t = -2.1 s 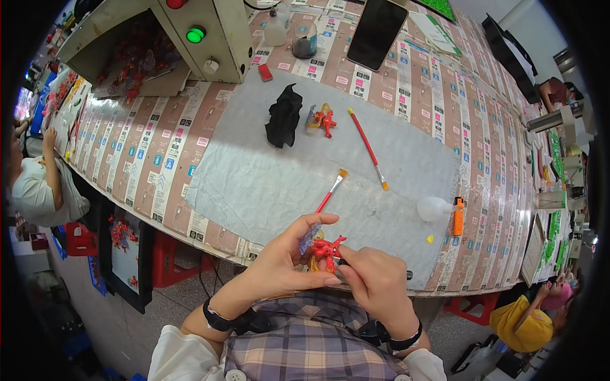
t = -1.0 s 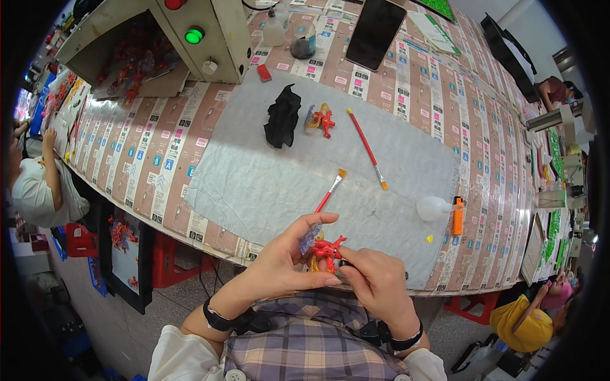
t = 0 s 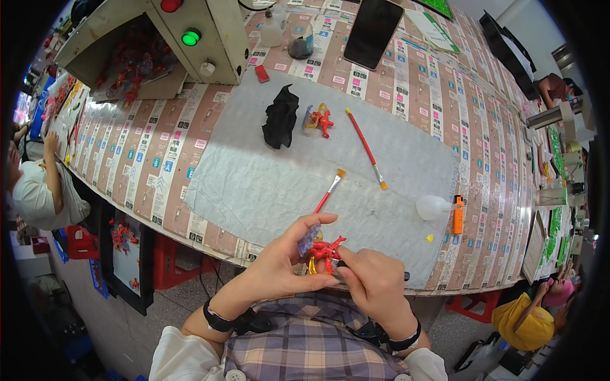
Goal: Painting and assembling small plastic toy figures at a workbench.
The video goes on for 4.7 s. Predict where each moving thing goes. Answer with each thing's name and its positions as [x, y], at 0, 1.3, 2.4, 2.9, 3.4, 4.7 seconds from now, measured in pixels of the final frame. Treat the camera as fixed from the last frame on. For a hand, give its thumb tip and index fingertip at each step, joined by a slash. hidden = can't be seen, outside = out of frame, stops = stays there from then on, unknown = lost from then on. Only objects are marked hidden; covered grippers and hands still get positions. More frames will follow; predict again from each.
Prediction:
right hand: [337, 270]/[340, 250] [344, 268]/[348, 260] [341, 268]/[342, 261] [341, 266]/[343, 258] [340, 271]/[337, 267] [341, 271]/[350, 271]

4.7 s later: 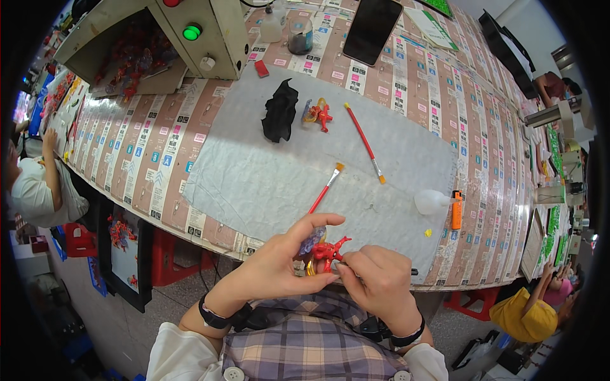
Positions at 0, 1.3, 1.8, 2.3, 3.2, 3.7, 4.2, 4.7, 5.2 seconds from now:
red toy figure with gold and blue base: [322, 251] hidden [324, 254] [325, 254] [333, 245] stops

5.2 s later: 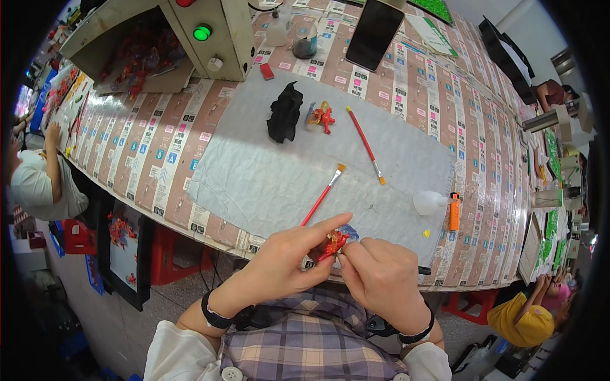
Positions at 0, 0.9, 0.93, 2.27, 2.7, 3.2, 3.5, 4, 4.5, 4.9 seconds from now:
left hand: [324, 262]/[344, 215] [328, 262]/[349, 221] [328, 262]/[350, 221] [332, 266]/[349, 221] [327, 266]/[349, 224] [328, 267]/[349, 225] [326, 267]/[348, 225] [334, 264]/[351, 231] [333, 249]/[347, 235] [336, 252]/[349, 235]
right hand: [343, 258]/[357, 262] [342, 261]/[358, 266] [342, 261]/[357, 266] [342, 259]/[357, 267] [341, 261]/[356, 268] [341, 263]/[355, 267] [341, 263]/[355, 267] [369, 256]/[367, 235] [352, 260]/[365, 214] [349, 256]/[366, 209]

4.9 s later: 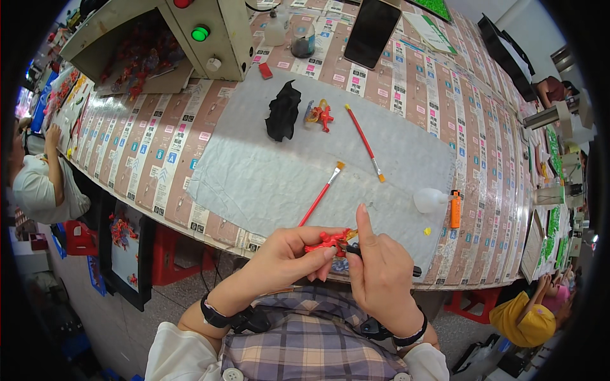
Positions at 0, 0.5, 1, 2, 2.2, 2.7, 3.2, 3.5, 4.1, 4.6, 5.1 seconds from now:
red toy figure with gold and blue base: [333, 243] [332, 243] [332, 242] [307, 223] [289, 217] [290, 227] [303, 245] [313, 248] [321, 254] [327, 256] [331, 251]
black craft knife: [377, 259] [376, 259] [376, 258] [383, 251] [372, 226] [370, 226] stops
red paintbrush with wide flat bristles: [317, 200] [317, 200] [317, 200] [317, 200] [317, 200] [320, 200] [390, 202] [403, 246] [396, 249] [387, 256] [383, 255]
left hand: [334, 250]/[348, 233] [335, 252]/[348, 233] [334, 251]/[347, 232] [301, 226]/[313, 215] [281, 216]/[293, 210] [283, 230]/[294, 228] [295, 235]/[309, 243] [310, 240]/[321, 245] [319, 249]/[326, 258] [319, 254]/[329, 256] [332, 280]/[335, 225]
right hand: [348, 254]/[364, 206] [347, 253]/[365, 204] [347, 252]/[365, 205] [352, 239]/[364, 197] [359, 220]/[360, 186] [323, 205]/[321, 201] [370, 193]/[363, 204] [341, 253]/[353, 242] [330, 244]/[344, 242] [356, 245]/[353, 233] [352, 246]/[355, 244]

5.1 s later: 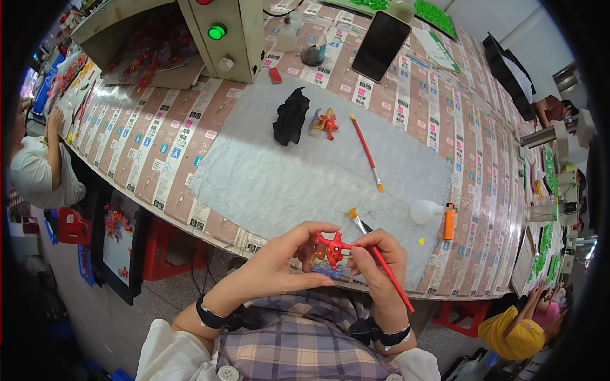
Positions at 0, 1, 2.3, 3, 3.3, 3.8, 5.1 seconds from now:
red toy figure with gold and blue base: [330, 254] [326, 253] [326, 248] [320, 258] [320, 250] [322, 252] [314, 249]
red paintbrush with wide flat bristles: [381, 260] [369, 259] [365, 275] [367, 269] [367, 270] [367, 272] [326, 221]
left hand: [330, 282]/[335, 230] [328, 285]/[330, 229] [331, 280]/[330, 220] [321, 285]/[329, 241] [323, 279]/[323, 241] [325, 281]/[322, 245] [304, 264]/[315, 234]
right hand: [351, 250]/[353, 249] [347, 247]/[344, 248] [335, 267]/[346, 257] [339, 260]/[341, 257] [340, 259]/[340, 254] [340, 257]/[337, 255] [340, 254]/[342, 245]

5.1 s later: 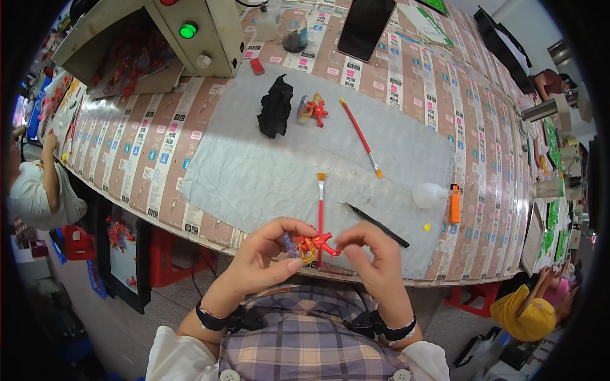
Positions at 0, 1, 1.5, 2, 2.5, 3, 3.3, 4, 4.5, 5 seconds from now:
red toy figure with gold and blue base: [310, 246] [312, 236] [311, 238] [294, 237] [307, 243] stops
translucent white glue bottle: [429, 195] [429, 195] [429, 195] [429, 195] [431, 195] [417, 244] [412, 259] [402, 261] [401, 259] [439, 239]
left hand: [301, 263]/[311, 230] [322, 262]/[311, 206] [327, 263]/[317, 210] [315, 260]/[291, 216] [329, 266]/[314, 222] [333, 265]/[320, 226] stops
right hand: [340, 248]/[341, 239] [322, 267]/[323, 259] [325, 266]/[321, 259] [406, 233]/[407, 229] [418, 203]/[432, 185] [422, 260]/[418, 230] [419, 277]/[420, 243] [406, 274]/[415, 245] [404, 270]/[413, 244] [446, 245]/[444, 229]

